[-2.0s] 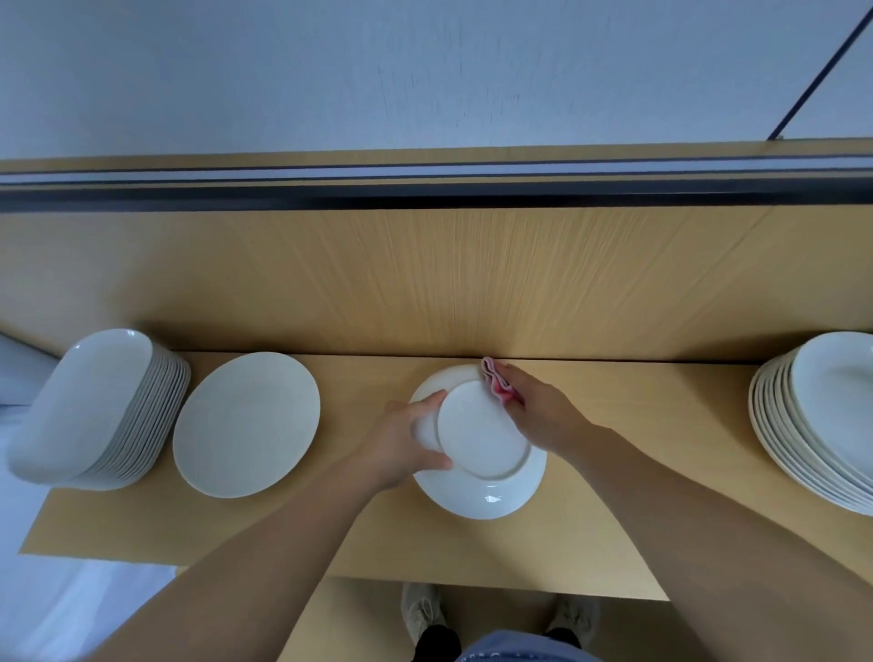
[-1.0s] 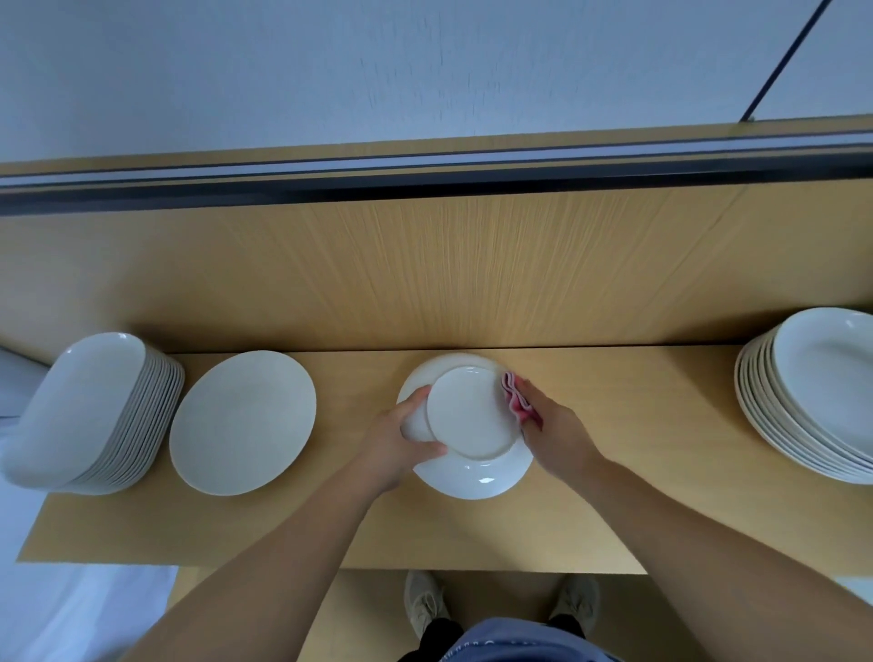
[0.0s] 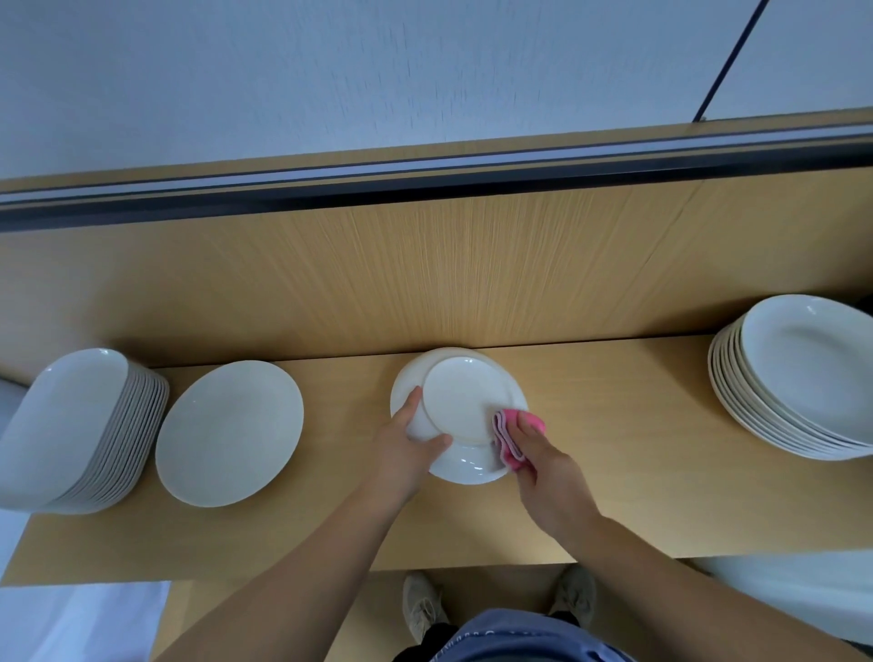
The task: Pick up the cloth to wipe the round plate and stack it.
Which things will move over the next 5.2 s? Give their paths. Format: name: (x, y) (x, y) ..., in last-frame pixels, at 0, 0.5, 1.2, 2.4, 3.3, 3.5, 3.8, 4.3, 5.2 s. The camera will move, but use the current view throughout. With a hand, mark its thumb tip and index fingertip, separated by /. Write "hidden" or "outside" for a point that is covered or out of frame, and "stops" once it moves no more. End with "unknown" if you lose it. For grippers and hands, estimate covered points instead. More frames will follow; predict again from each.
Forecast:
pink cloth: (514, 435) (477, 415) (508, 427) (455, 377) (384, 411) (381, 414) (371, 419) (370, 415) outside
round white plate: (458, 415) (464, 413) (469, 411) (299, 402) (249, 426) (242, 422) (230, 413) (238, 420) hidden
left hand: (450, 433)/(417, 385) (455, 439)/(424, 383) (463, 436)/(428, 380) (295, 456)/(298, 427) (255, 483)/(274, 444) (245, 475)/(263, 432) (234, 473)/(253, 454) (266, 456)/(273, 462) (739, 338)/(719, 334)
right hand: (518, 459)/(506, 413) (502, 447)/(465, 419) (539, 441)/(517, 446) (480, 374)/(461, 387) (410, 412)/(388, 422) (404, 415)/(381, 423) (391, 418)/(369, 424) (396, 414)/(380, 425) outside

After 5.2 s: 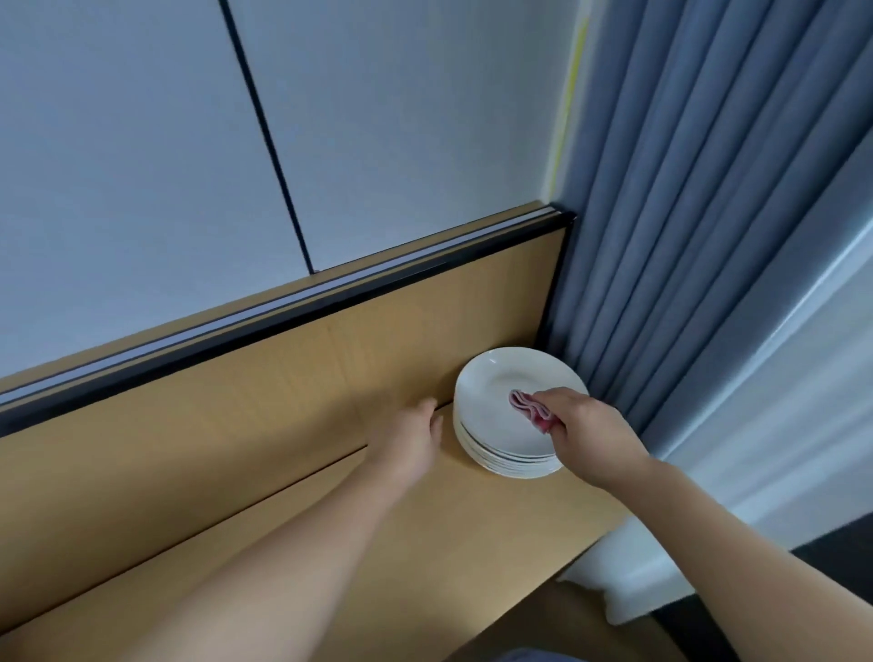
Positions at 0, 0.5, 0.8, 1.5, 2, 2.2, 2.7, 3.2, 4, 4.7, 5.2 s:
pink cloth: (532, 408) (566, 392) (561, 379) (459, 380) (327, 503) (300, 529) (261, 539) (241, 582) outside (253, 560) (303, 546)
round white plate: (516, 400) (522, 400) (522, 396) (428, 442) (301, 575) (282, 596) (275, 605) stops
left hand: (439, 410)/(432, 410) (467, 418)/(457, 404) (463, 405)/(453, 389) (344, 449)/(346, 439) (216, 609)/(222, 593) (196, 636)/(204, 620) outside/(188, 603) outside/(191, 606) outside/(195, 591) outside/(232, 642) outside
right hand: (562, 424)/(544, 427) (592, 403)/(574, 401) (587, 390)/(568, 389) (485, 387)/(454, 381) (353, 503)/(330, 506) (327, 529)/(306, 535) (293, 537)/(277, 549) (250, 615)/(233, 621) (316, 654)/outside (281, 571)/(255, 578) (316, 566)/(295, 550)

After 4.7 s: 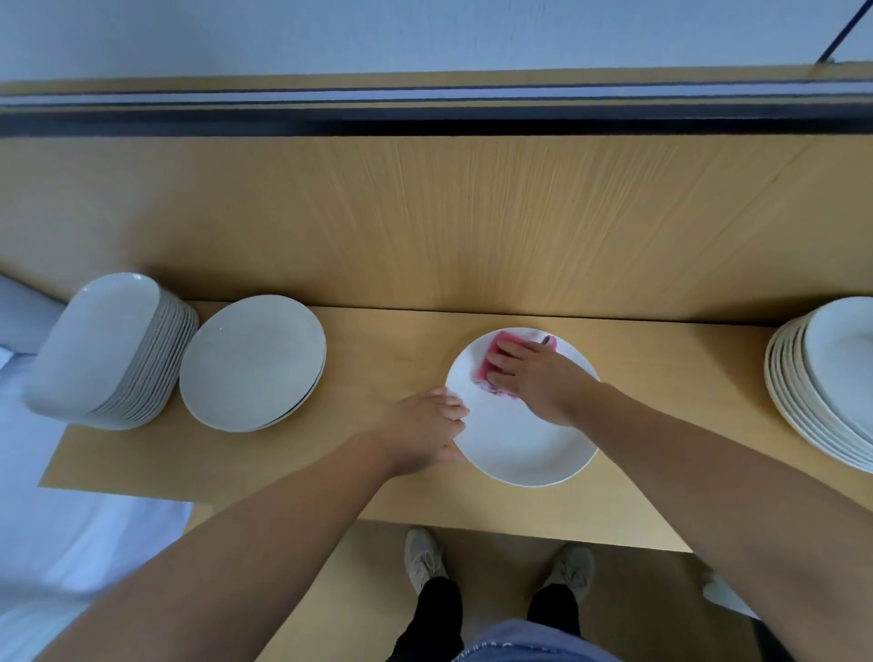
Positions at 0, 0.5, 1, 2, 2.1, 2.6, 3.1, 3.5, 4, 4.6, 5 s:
pink cloth: (502, 360) (549, 375) (561, 439) (550, 471) (570, 442) (639, 406) (668, 342) (698, 314) (638, 316) (469, 304) (461, 322)
round white plate: (524, 407) (520, 406) (522, 405) (522, 404) (522, 404) (520, 399) (592, 348) (618, 389) (563, 386) (474, 386) (464, 387)
left hand: (474, 447)/(470, 411) (473, 443)/(462, 426) (470, 445)/(458, 428) (476, 449)/(454, 437) (494, 462)/(475, 434) (551, 458)/(556, 420) (573, 372)/(553, 370) (622, 339)/(592, 356) (543, 330)/(525, 338) (443, 384)/(439, 325) (432, 385)/(429, 333)
right hand: (525, 384)/(496, 375) (558, 399)/(536, 374) (568, 480)/(548, 452) (579, 460)/(566, 477) (595, 435)/(587, 450) (665, 405)/(648, 413) (700, 339)/(690, 357) (728, 312)/(697, 319) (663, 314)/(640, 319) (502, 308)/(478, 302) (491, 331)/(447, 303)

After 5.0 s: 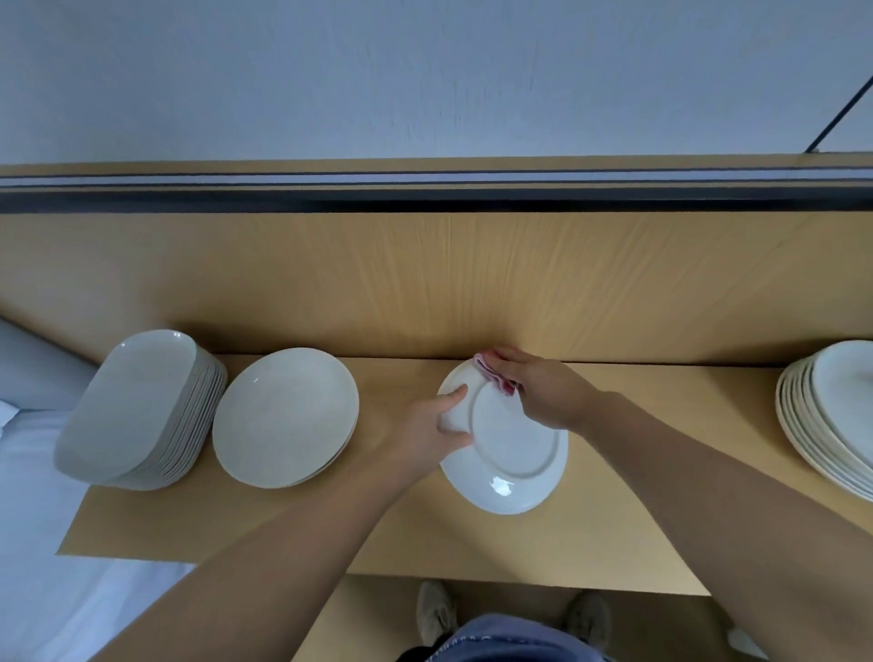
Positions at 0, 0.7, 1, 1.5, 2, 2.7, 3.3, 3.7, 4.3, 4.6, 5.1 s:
pink cloth: (494, 371) (527, 389) (524, 379) (561, 426) (552, 399) (581, 434) (583, 443) (562, 436) (527, 388) (564, 415) (582, 422)
round white plate: (503, 435) (507, 448) (504, 440) (504, 451) (506, 443) (506, 434) (509, 436) (518, 433) (520, 431) (518, 431) (523, 425)
left hand: (473, 434)/(464, 383) (486, 462)/(486, 393) (499, 464)/(477, 389) (494, 476)/(478, 407) (487, 455)/(480, 402) (497, 452)/(473, 402) (501, 454)/(476, 405) (509, 450)/(484, 400) (508, 442)/(486, 394) (507, 444)/(484, 396) (530, 435)/(498, 417)
right hand: (522, 380)/(480, 354) (550, 396)/(512, 373) (537, 382)/(504, 366) (577, 435)/(551, 410) (566, 408)/(538, 385) (586, 455)/(567, 416) (585, 463)/(571, 424) (584, 478)/(548, 446) (554, 421)/(517, 400) (588, 440)/(552, 426) (615, 430)/(569, 414)

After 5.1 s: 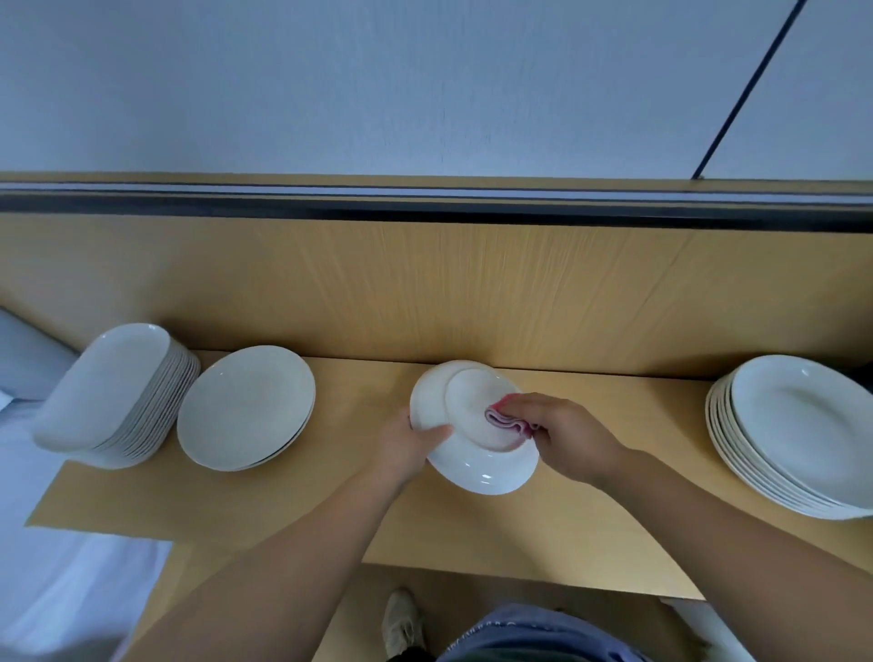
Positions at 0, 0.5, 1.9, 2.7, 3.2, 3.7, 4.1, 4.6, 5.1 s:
pink cloth: (509, 418) (541, 374) (373, 398) (511, 402) (799, 443) outside outside outside outside
round white plate: (473, 427) (475, 410) (257, 402) (248, 402) stops
round white plate: (808, 430) (808, 430) (808, 430) (808, 430) (808, 430) (817, 428) (812, 428) (822, 426) (826, 419)
left hand: (457, 427)/(438, 413) (472, 399)/(469, 398) (261, 451)/(274, 431) (407, 398)/(401, 396) (666, 402)/(651, 393) (757, 405)/(733, 378) (735, 400)/(721, 391) (746, 394)/(726, 370) (737, 385)/(744, 375)
right hand: (539, 427)/(497, 410) (571, 381)/(524, 368) (405, 403)/(352, 402) (546, 421)/(498, 395) (845, 473)/(792, 423) outside outside outside outside

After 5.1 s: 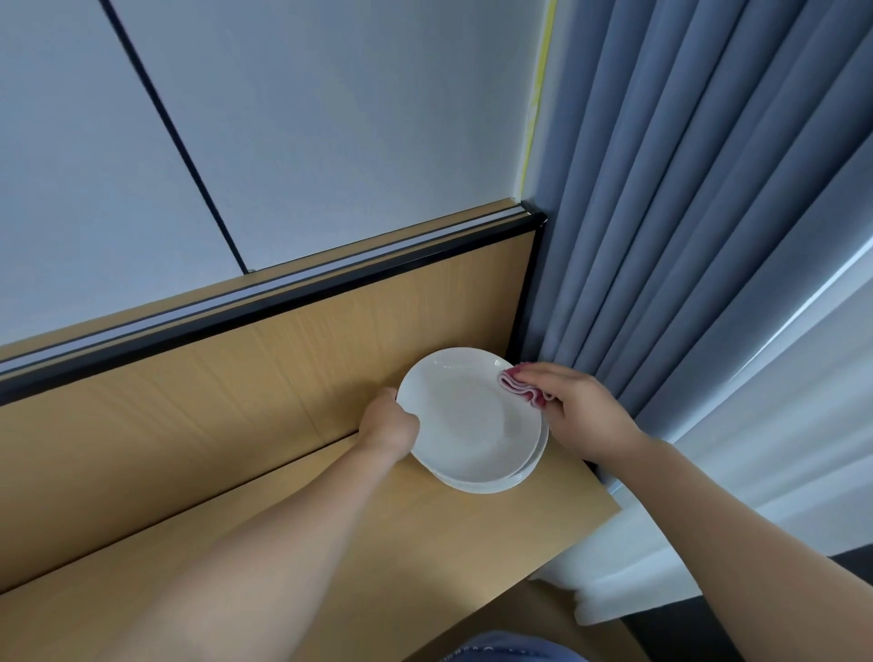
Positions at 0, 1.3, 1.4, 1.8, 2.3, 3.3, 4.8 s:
pink cloth: (522, 386) (172, 578) (166, 577) (172, 567) (129, 626) (146, 630) outside
round white plate: (469, 414) (184, 623) (187, 623) (183, 623) (186, 620) (184, 623) (195, 617)
left hand: (401, 418)/(409, 404) outside/(106, 631) outside/(112, 629) outside/(93, 617) outside/(91, 612) outside/(118, 642) outside
right hand: (545, 399)/(510, 376) (213, 570)/(157, 569) (203, 570)/(149, 570) (185, 605)/(165, 583) outside/(118, 661) (161, 611)/(135, 624) outside

